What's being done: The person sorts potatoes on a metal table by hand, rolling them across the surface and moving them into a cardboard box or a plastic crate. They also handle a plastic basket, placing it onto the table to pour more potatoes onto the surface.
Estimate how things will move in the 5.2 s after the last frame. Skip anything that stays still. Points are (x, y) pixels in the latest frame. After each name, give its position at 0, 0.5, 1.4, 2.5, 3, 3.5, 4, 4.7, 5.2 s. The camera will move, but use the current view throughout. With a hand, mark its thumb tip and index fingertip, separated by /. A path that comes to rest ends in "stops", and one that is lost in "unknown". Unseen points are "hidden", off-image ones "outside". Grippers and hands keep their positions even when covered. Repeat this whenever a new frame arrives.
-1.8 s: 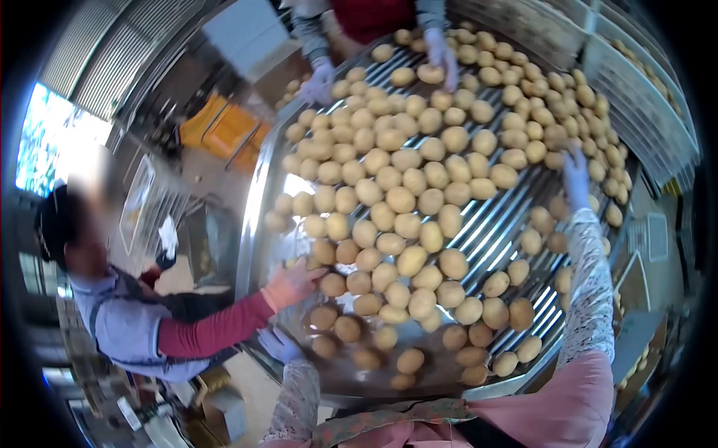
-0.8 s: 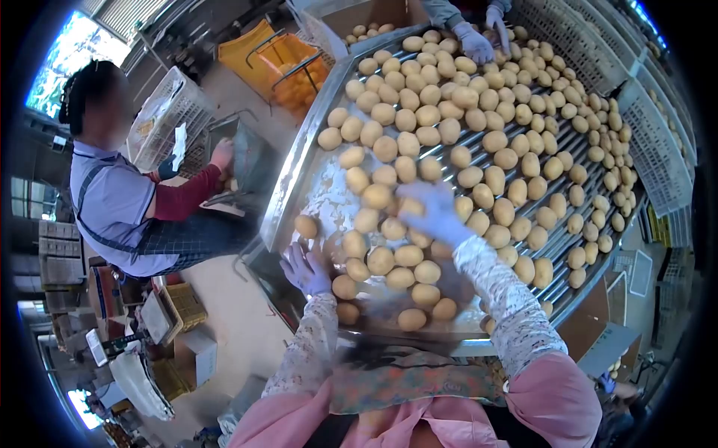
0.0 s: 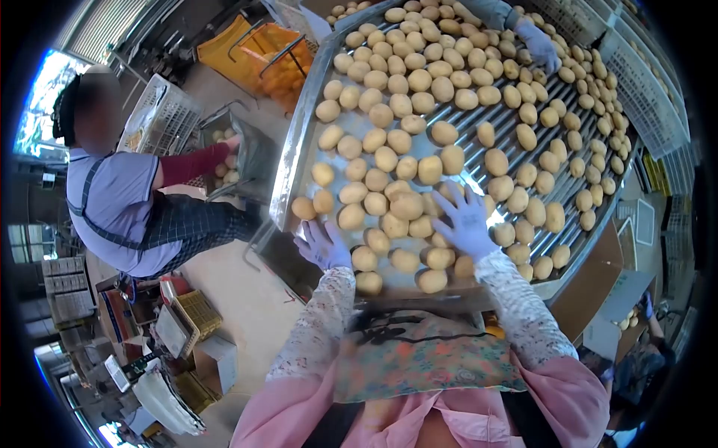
large brown potato: (407, 205) (407, 205) (437, 217) (434, 218) (434, 218) (447, 232) (441, 224) stops
small yellow potato: hidden (470, 237) (472, 228) (588, 302) (590, 296) (593, 288) hidden hidden hidden
left hand: (330, 223)/(310, 219) (393, 249)/(367, 219) (414, 262)/(417, 237) (338, 181)/(324, 163) (467, 284)/(483, 251) (447, 286)/(457, 252) (410, 149)/(407, 122) (505, 220)/(515, 191) (482, 270)/(499, 240)
right hand: (435, 221)/(437, 194) (424, 295)/(420, 277) (486, 245)/(485, 231) (590, 300)/(595, 292) (536, 277)/(527, 270) (480, 214)/(480, 190) (471, 256)/(473, 230) (564, 271)/(567, 260) (530, 188)/(535, 171)

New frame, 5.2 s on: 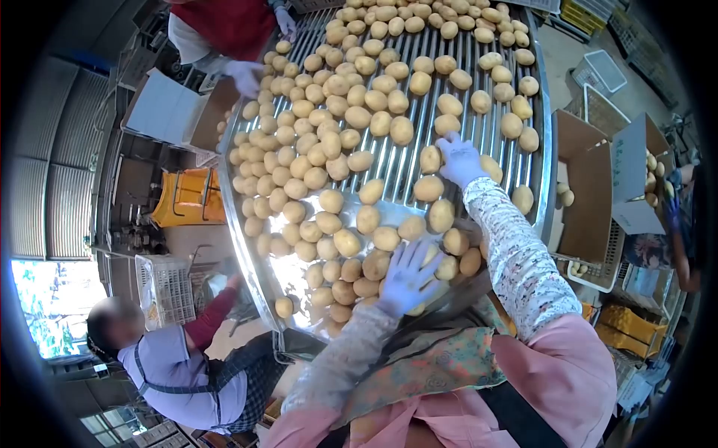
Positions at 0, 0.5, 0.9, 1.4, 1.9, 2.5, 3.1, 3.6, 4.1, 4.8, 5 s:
oval yellow potato: hidden hidden hidden (511, 125) (481, 163) hidden hidden hidden hidden hidden hidden
round yellow potato: hidden hidden (525, 133) (525, 133) (525, 133) (531, 178) (573, 221) hidden hidden hidden hidden
oval yellow potato: hidden hidden hidden hidden hidden hidden hidden hidden (432, 260) (449, 264) (554, 227)
oval yellow potato: hidden hidden hidden hidden hidden hidden hidden hidden (421, 283) (528, 263) (559, 254)
left hand: (437, 278)/(433, 244) (410, 248)/(386, 223) (405, 282)/(404, 259) (374, 180)/(356, 162) (394, 303)/(382, 276) (407, 291)/(397, 264) (408, 274)/(387, 253) (388, 292)/(367, 273) (410, 265)/(412, 248) (476, 313)/(479, 286) (424, 322)/(435, 300)
right hand: (445, 165)/(439, 145) (513, 155)/(516, 121) (439, 173)/(430, 147) (589, 171)/(601, 158) (478, 177)/(476, 154) (516, 168)/(514, 144) (536, 210)/(535, 197) (441, 259)/(435, 233) (543, 225)/(552, 202) (468, 262)/(451, 259) (574, 233)/(550, 226)

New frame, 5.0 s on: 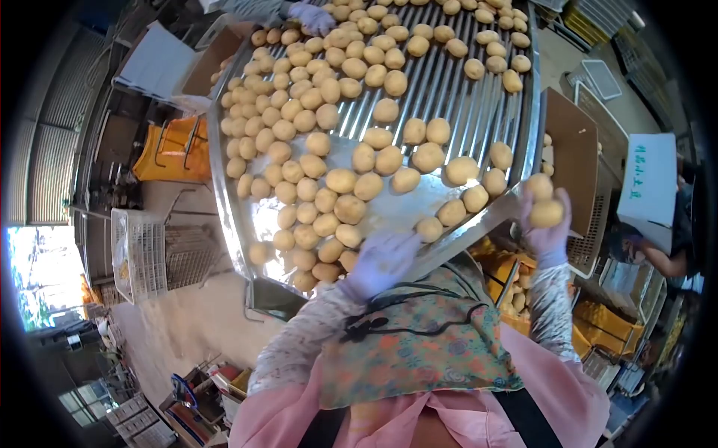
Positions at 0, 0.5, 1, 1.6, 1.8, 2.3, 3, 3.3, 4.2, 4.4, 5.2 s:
large brown potato: (350, 208) (350, 208) (386, 217) (392, 221) stops
large yellow potato: (427, 157) (427, 157) (427, 157) (427, 157) (427, 157) (427, 157) (427, 157) (427, 157) (427, 157) (427, 157) (399, 205)
long yellow potato: hidden hidden hidden hidden hidden hidden (469, 201) (431, 193) (501, 206) (531, 276) hidden
left hand: (409, 264)/(421, 240) (385, 264)/(400, 249) (390, 270)/(382, 238) (360, 266)/(351, 236) (348, 243)/(337, 219) (368, 161)/(354, 135) (315, 235)/(290, 220) (375, 268)/(362, 235) (324, 240)/(310, 218) (370, 233)/(366, 202) (307, 279)/(290, 256)
right hand: (560, 190)/(536, 181) (462, 208)/(457, 192) (487, 184)/(492, 160) (426, 220)/(421, 197) (382, 167)/(378, 153) (387, 216)/(375, 188) (525, 243)/(524, 231) (433, 213)/(431, 178) (496, 217)/(490, 188) (532, 284)/(530, 264) (407, 253)/(397, 204)

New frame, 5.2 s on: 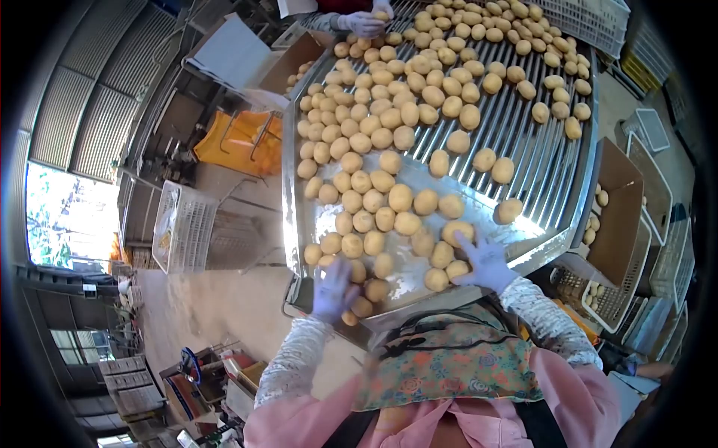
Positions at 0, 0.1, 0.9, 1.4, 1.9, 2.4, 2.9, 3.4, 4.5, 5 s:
large brown potato: (447, 247) (447, 247) (447, 247) (447, 247) (447, 247) (447, 247) (447, 247) (447, 247) (444, 247) (423, 244)
large yellow potato: (458, 233) (434, 240) hidden hidden hidden hidden hidden hidden hidden hidden
oval tan potato: (508, 211) (508, 211) (508, 211) (508, 211) (530, 248) hidden hidden hidden hidden hidden
plump yellow potato: hidden hidden hidden hidden (477, 256) (477, 256) (476, 258) (524, 251) hidden hidden
left hand: (357, 287)/(346, 261) (342, 268)/(324, 248) (346, 153)/(334, 137) (362, 163)/(352, 153) (386, 251)/(374, 227) (363, 256)/(353, 234) (370, 287)/(350, 265) (370, 254)/(354, 230) (395, 295)/(386, 269) (420, 268)/(404, 238)
right hand: (457, 279)/(458, 231) (433, 291)/(425, 247) (430, 112)/(420, 97) (412, 142)/(407, 133) (525, 247)/(525, 230) (551, 312)/(556, 294) (466, 236)/(468, 208) (520, 262)/(529, 239) (461, 281)/(456, 238) (450, 232)/(443, 208)

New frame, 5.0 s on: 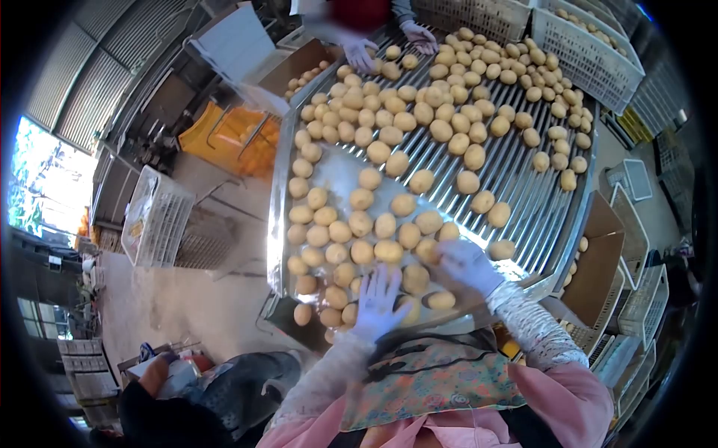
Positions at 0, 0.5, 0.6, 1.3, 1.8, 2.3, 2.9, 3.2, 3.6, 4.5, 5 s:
long yellow potato: hidden hidden hidden hidden hidden (483, 244) (483, 244) (483, 244) (483, 244) (526, 324) hidden
left hand: (409, 302)/(396, 271) (380, 247)/(358, 226) (378, 248)/(356, 226) (372, 252)/(353, 230) (370, 254)/(350, 236) (383, 283)/(368, 261) (384, 283)/(370, 263) (387, 283)/(373, 264) (385, 284)/(371, 265) (409, 320)/(414, 288) (396, 311)/(392, 284)
right hand: (442, 270)/(438, 245) (441, 247)/(442, 222) (449, 250)/(442, 243) (460, 123)/(465, 106) (433, 216)/(431, 182) (445, 289)/(437, 268) (445, 286)/(434, 266) (440, 254)/(431, 240) (414, 206)/(400, 198) (535, 324)/(526, 309) (528, 347)/(533, 338)

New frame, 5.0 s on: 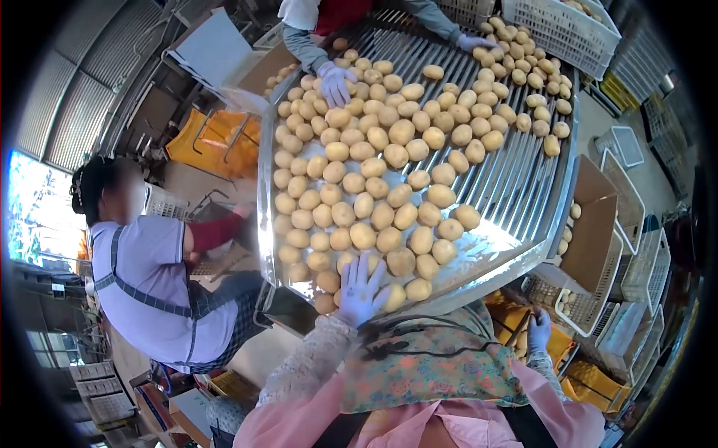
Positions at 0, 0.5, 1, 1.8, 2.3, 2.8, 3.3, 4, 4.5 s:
left hand: (388, 290)/(382, 262) (387, 276)/(378, 252) (267, 209)/(279, 205) (339, 309)/(319, 284) (283, 179)/(290, 173) (377, 243)/(357, 215) (335, 222)/(311, 206) (361, 291)/(343, 263) (388, 286)/(371, 260)
right hand: (530, 317)/(534, 308) (421, 225)/(415, 207) (518, 282)/(517, 268) (429, 296)/(419, 266) (407, 301)/(396, 267) (419, 282)/(407, 260) (406, 144)/(408, 120) (423, 275)/(410, 256) (438, 279)/(431, 261)

